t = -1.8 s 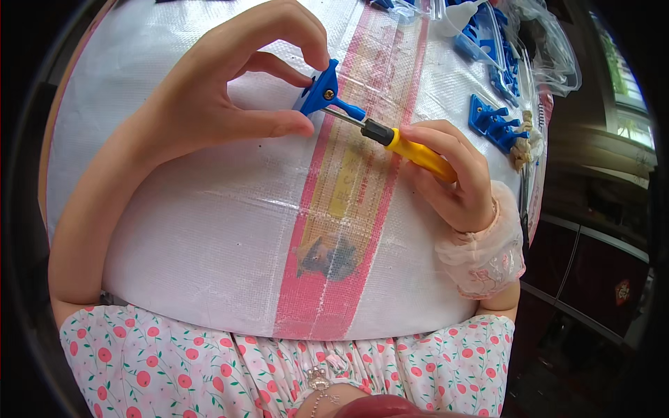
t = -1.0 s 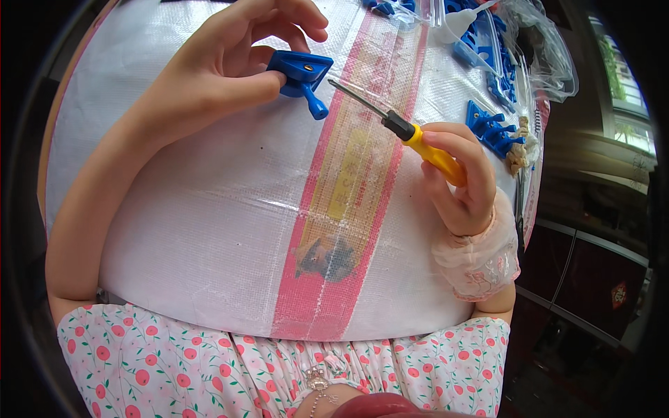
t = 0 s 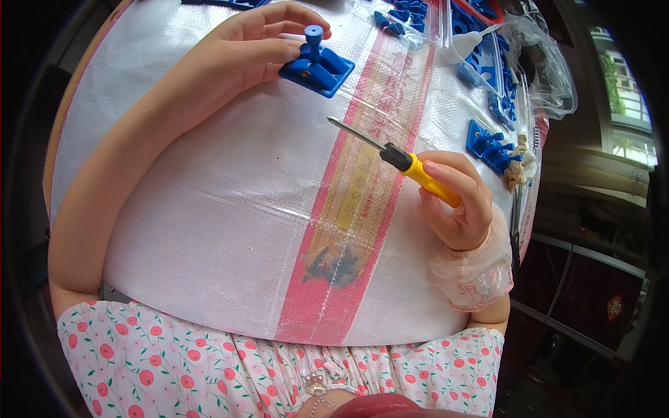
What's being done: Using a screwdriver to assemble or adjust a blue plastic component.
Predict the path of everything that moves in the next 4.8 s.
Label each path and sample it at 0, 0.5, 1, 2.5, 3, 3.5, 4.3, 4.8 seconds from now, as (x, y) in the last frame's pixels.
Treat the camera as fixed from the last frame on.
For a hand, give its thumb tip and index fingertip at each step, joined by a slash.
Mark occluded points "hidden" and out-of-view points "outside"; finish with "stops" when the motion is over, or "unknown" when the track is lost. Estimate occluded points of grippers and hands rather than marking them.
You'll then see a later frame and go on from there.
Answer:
yellow-handled screwdriver: (406, 163) (411, 146) (405, 149) stops
blue plastic base with pivoting lever: (316, 67) (320, 82) (328, 100) (323, 95) (320, 93) (322, 90) (327, 77) (297, 68)
left hand: (310, 49)/(321, 39) (298, 73)/(323, 49) (300, 110)/(311, 84) (300, 139)/(328, 97) (291, 125)/(335, 97) (281, 109)/(334, 95) (296, 95)/(338, 71) (310, 90)/(331, 60)

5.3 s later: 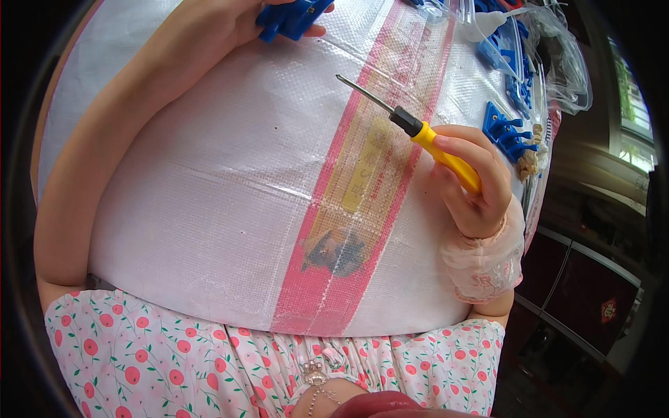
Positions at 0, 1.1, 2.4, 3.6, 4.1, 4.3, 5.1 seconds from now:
yellow-handled screwdriver: (416, 129) (416, 130) (409, 133) (404, 133) (402, 134) (404, 133) (407, 131)
blue plastic base with pivoting lever: (292, 18) (298, 23) (322, 47) (264, 136) (281, 115) (308, 65) (316, 73)
left hand: (286, 3)/outside (333, 4)/(352, 10) (351, 40)/(347, 50) (282, 159)/(256, 118) (314, 142)/(272, 112) (336, 111)/(318, 78) (310, 108)/(328, 67)

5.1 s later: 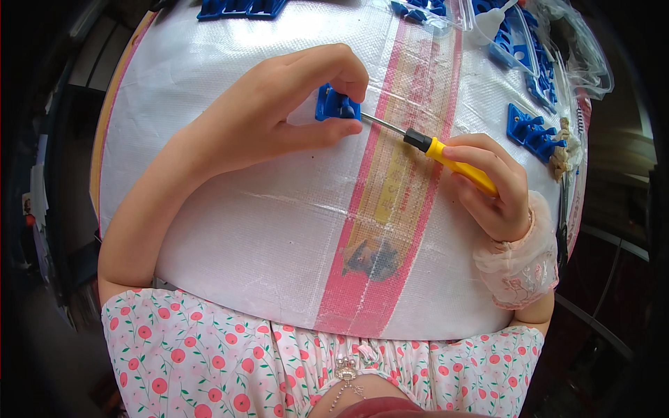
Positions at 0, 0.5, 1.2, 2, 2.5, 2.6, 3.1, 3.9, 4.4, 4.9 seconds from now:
yellow-handled screwdriver: (430, 145) (427, 145) (428, 145) (454, 117) (447, 122) (449, 124) (439, 140) (440, 142) (440, 138) (436, 150)
blue plastic base with pivoting lever: (339, 106) (342, 115) (338, 112) (343, 102) (342, 91) (344, 98) (349, 105) (350, 102) (348, 102) (349, 110)
left hand: (340, 135)/(347, 100) (351, 134)/(358, 108) (347, 109)/(349, 91) (345, 106)/(350, 89) (338, 113)/(347, 76) (345, 116)/(347, 83) (340, 104)/(351, 92) (338, 112)/(345, 91) (336, 118)/(342, 90) (338, 125)/(349, 97)
right hand: (453, 176)/(442, 152) (453, 176)/(440, 152) (453, 174)/(440, 151) (475, 154)/(468, 127) (473, 157)/(463, 131) (473, 157)/(463, 131) (469, 167)/(456, 144) (462, 168)/(451, 149) (459, 165)/(452, 148) (446, 176)/(440, 137)

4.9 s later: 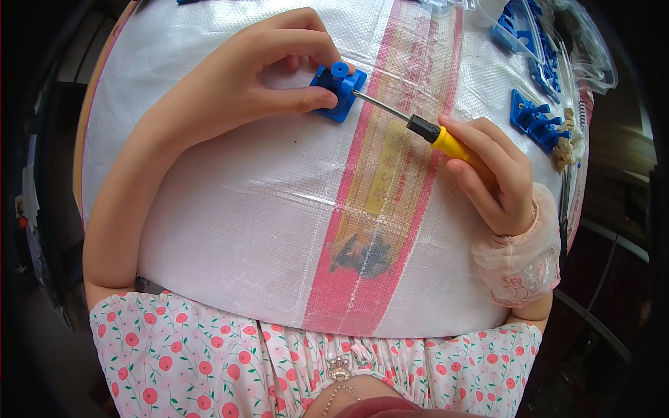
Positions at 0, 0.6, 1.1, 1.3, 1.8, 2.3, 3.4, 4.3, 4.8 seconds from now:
yellow-handled screwdriver: (436, 135) (438, 138) (436, 132) (436, 130) (441, 123) (438, 126) (443, 117) stops
left hand: (327, 107)/(339, 76) (337, 117)/(346, 89) (325, 108)/(338, 83) (336, 105)/(342, 82) (344, 104)/(347, 76) (333, 98)/(340, 73) (330, 99)/(339, 72) (327, 99)/(339, 73) (323, 101)/(339, 73)
right hand: (445, 164)/(441, 120) (462, 166)/(437, 139) (456, 153)/(454, 122) (455, 154)/(455, 126) (447, 151)/(457, 117) (452, 160)/(451, 136) (459, 154)/(486, 121) (460, 151)/(483, 129) (459, 153)/(474, 124)

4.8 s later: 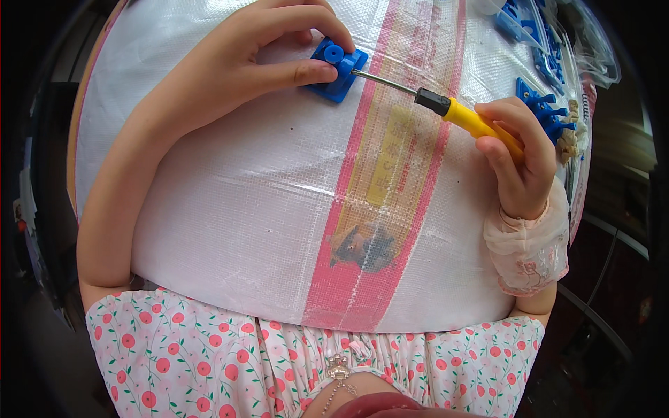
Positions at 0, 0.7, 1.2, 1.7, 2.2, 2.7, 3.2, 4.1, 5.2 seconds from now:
yellow-handled screwdriver: (445, 107) (450, 103) (448, 108) (445, 118) (449, 115) (450, 115) (445, 124) stops
left hand: (322, 87)/(339, 58) (323, 82)/(337, 60) (323, 88)/(340, 62) (329, 92)/(347, 60) (335, 90)/(349, 62) (335, 81)/(350, 57) (324, 92)/(346, 61) stops
right hand: (465, 142)/(480, 112) (479, 123)/(477, 103) (482, 115)/(463, 108) (450, 148)/(456, 123) (463, 134)/(465, 115) (476, 111)/(462, 118) (456, 152)/(444, 121) (454, 150)/(449, 114) (455, 149)/(449, 113)

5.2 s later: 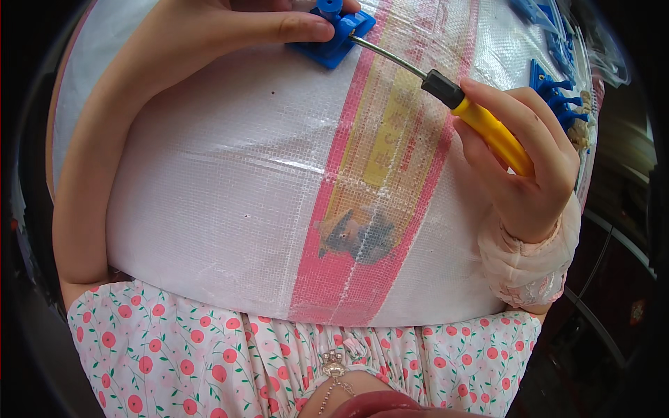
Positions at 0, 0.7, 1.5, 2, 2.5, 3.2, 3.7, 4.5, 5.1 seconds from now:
yellow-handled screwdriver: (456, 99) (452, 106) (461, 98) (450, 105) (444, 111) (444, 115) (438, 124) (441, 117) (436, 112)
blue plastic base with pivoting lever: (332, 33) (343, 37) (345, 34) (337, 37) (343, 29) (331, 27) (311, 29) (322, 24) (326, 14)
left hand: (316, 53)/(342, 16) (321, 55)/(347, 20) (330, 52)/(357, 26) (315, 52)/(345, 28) (324, 51)/(349, 19) (318, 54)/(341, 18) (326, 70)/(346, 28) (342, 76)/(357, 27) (324, 47)/(350, 7)
right hand: (464, 128)/(461, 86) (462, 135)/(455, 97) (464, 126)/(465, 83) (470, 117)/(447, 91) (457, 174)/(449, 88) (462, 165)/(451, 114) (448, 160)/(454, 143) (455, 167)/(461, 145) (434, 168)/(429, 144)

